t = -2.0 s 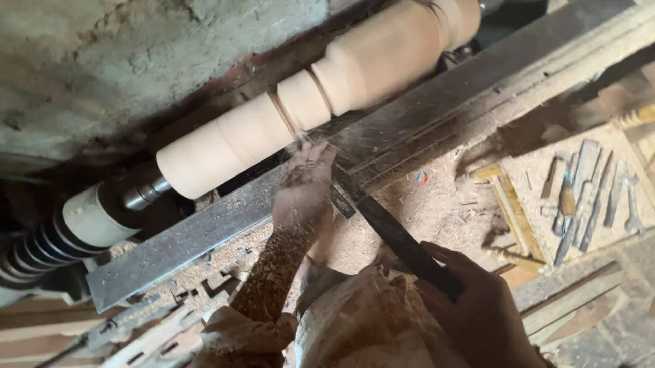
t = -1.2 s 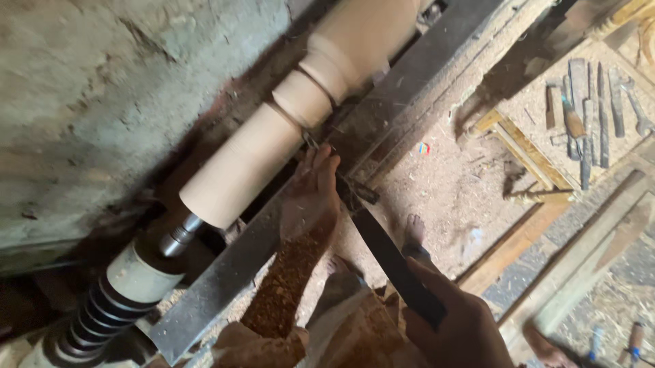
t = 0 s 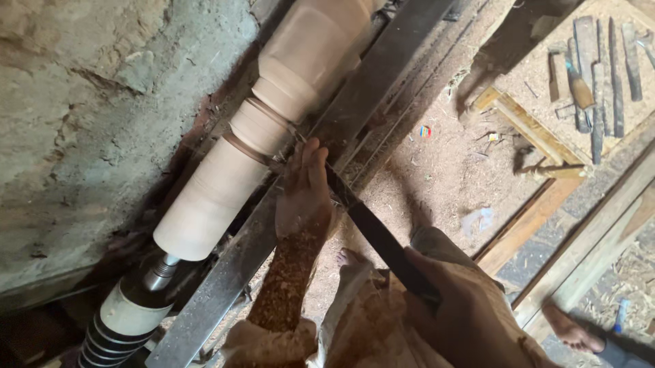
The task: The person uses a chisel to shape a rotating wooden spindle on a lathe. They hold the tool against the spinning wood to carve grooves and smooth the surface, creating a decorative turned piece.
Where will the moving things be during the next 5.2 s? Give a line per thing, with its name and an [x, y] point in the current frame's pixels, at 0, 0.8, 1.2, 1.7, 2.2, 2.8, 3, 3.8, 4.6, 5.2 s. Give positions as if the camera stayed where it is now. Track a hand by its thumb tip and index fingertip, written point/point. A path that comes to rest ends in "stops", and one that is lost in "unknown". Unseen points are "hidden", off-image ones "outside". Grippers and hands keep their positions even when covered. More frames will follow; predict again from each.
long dark metal turning chisel: [365, 218] [364, 225] [359, 219] [362, 218] [358, 210] [389, 182] [385, 183] [400, 171] [331, 296] [324, 289]
left hand: [315, 176]/[318, 150] [315, 183]/[318, 154] [317, 172]/[315, 145] [313, 173]/[316, 150] [313, 171]/[314, 145] [318, 163]/[321, 128] [317, 162]/[317, 131] [328, 139]/[326, 123] [267, 259]/[262, 229] [258, 252]/[260, 227]
right hand: [413, 302]/[412, 251] [413, 304]/[411, 255] [397, 293]/[399, 252] [405, 294]/[403, 244] [399, 287]/[399, 235] [446, 236]/[439, 195] [446, 235]/[435, 195] [480, 232]/[466, 184] outside/[382, 314] outside/[371, 303]

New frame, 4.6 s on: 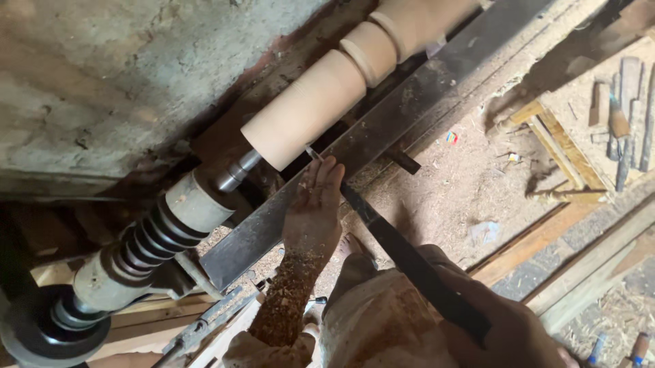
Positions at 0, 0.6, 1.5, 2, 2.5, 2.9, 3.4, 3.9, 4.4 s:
long dark metal turning chisel: [393, 242] [388, 234] [389, 230] [381, 241] [395, 234] [393, 230] [380, 239] [373, 239] [375, 245]
left hand: [327, 200]/[335, 165] [321, 190]/[333, 164] [317, 192]/[330, 159] [321, 196]/[333, 162] [328, 186]/[334, 158] [325, 185]/[330, 160] [326, 187]/[328, 167] [331, 190]/[325, 161] [320, 195]/[327, 169]
right hand: [448, 321]/[443, 268] [443, 316]/[435, 255] [435, 307]/[429, 260] [419, 325]/[427, 281] [446, 315]/[446, 269] [442, 306]/[441, 261] [423, 321]/[424, 271] [411, 316]/[412, 270] [415, 324]/[419, 278]

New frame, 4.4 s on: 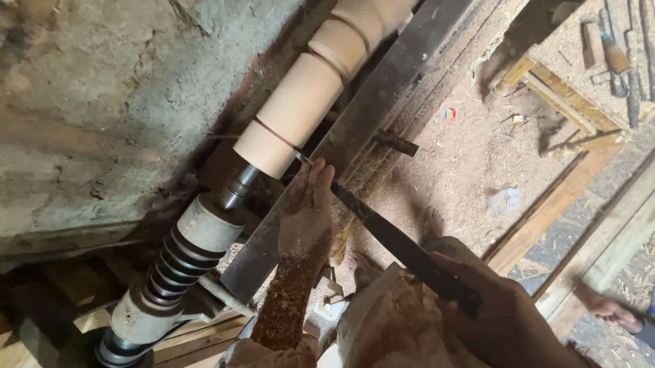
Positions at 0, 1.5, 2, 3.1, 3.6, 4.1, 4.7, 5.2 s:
long dark metal turning chisel: [386, 231] [371, 240] [391, 221] [407, 192] [408, 181] [408, 182] [409, 197] [399, 192]
left hand: [324, 195]/[325, 168] [322, 196]/[320, 169] [332, 181]/[332, 159] [324, 188]/[331, 152] [321, 185]/[333, 149] [323, 184]/[334, 151] [324, 189]/[332, 151] [322, 184]/[329, 151]
right hand: [442, 301]/[436, 254] [420, 318]/[417, 269] [444, 294]/[442, 251] [483, 246]/[469, 204] [492, 226]/[477, 192] [488, 227]/[473, 190] [488, 249]/[476, 210] [480, 246]/[465, 210]

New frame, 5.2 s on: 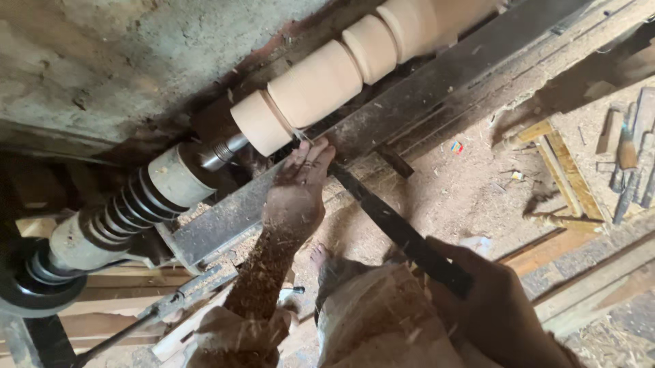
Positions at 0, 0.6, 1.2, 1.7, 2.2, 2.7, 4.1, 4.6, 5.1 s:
long dark metal turning chisel: [381, 211] [379, 211] [366, 232] [362, 230] [356, 231] [383, 230] [387, 214] [391, 213] [389, 223]
left hand: [311, 176]/[328, 147] [317, 176]/[322, 153] [321, 178]/[325, 153] [314, 176]/[319, 157] [310, 179]/[319, 157] [318, 185]/[334, 157] [316, 184]/[331, 153] [323, 179]/[335, 150] [324, 173]/[336, 152]
right hand: [437, 289]/[436, 250] [423, 287]/[426, 246] [406, 317]/[415, 270] [395, 311]/[407, 265] [388, 318]/[387, 266] [417, 310]/[426, 272] [431, 282]/[444, 248] [437, 282]/[448, 247] [431, 297]/[443, 260]

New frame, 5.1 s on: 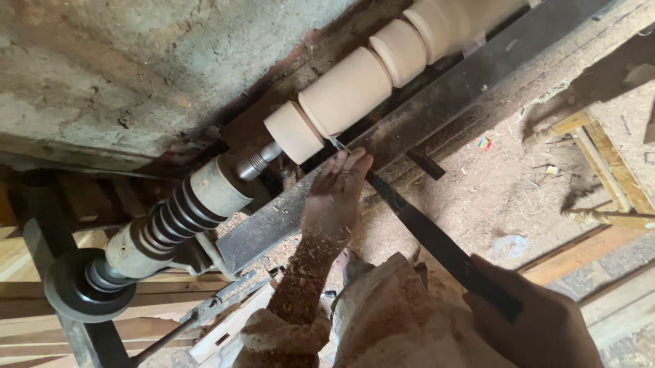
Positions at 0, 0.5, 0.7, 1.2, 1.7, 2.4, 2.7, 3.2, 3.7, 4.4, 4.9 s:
long dark metal turning chisel: [423, 226] [421, 231] [421, 233] [424, 223] [424, 218] [424, 203] [404, 235] [387, 251] [396, 247] [421, 221] [429, 210]
left hand: [355, 178]/[366, 157] [351, 187]/[365, 160] [354, 180]/[367, 158] [352, 177]/[368, 155] [355, 173]/[365, 151] [360, 156]/[359, 141] [349, 178]/[357, 159] [336, 204]/[344, 176] [335, 194]/[342, 168] [331, 197]/[344, 166] [330, 204]/[343, 163]
right hand: [471, 300]/[481, 263] [467, 312]/[481, 273] [467, 314]/[479, 273] [474, 302]/[483, 265] [473, 287]/[482, 251] [472, 260]/[481, 227] [447, 314]/[452, 270] [420, 333]/[430, 287] [439, 328]/[448, 285] [493, 290]/[492, 250] [505, 267]/[496, 228]

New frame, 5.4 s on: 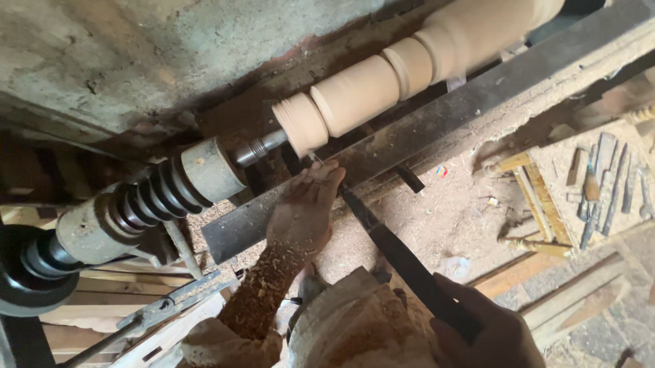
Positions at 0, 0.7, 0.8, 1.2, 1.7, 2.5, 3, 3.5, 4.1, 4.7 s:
long dark metal turning chisel: [392, 245] [415, 215] [412, 223] [383, 254] [410, 220] [403, 245] [376, 264] [408, 226] [376, 262] [410, 232]
left hand: [317, 199]/[337, 165] [319, 202]/[338, 166] [321, 200]/[338, 167] [325, 194]/[338, 168] [323, 198]/[338, 166] [323, 200]/[335, 169] [323, 203]/[339, 172] [320, 201]/[335, 166] [324, 194]/[337, 168] [330, 196]/[335, 167]
right hand: [440, 317]/[443, 274] [483, 269]/[476, 237] [474, 286]/[472, 251] [420, 337]/[434, 292] [474, 278]/[472, 245] [453, 323]/[456, 280] [403, 360]/[419, 316] [464, 293]/[462, 259] [408, 350]/[423, 303] [478, 302]/[476, 264]

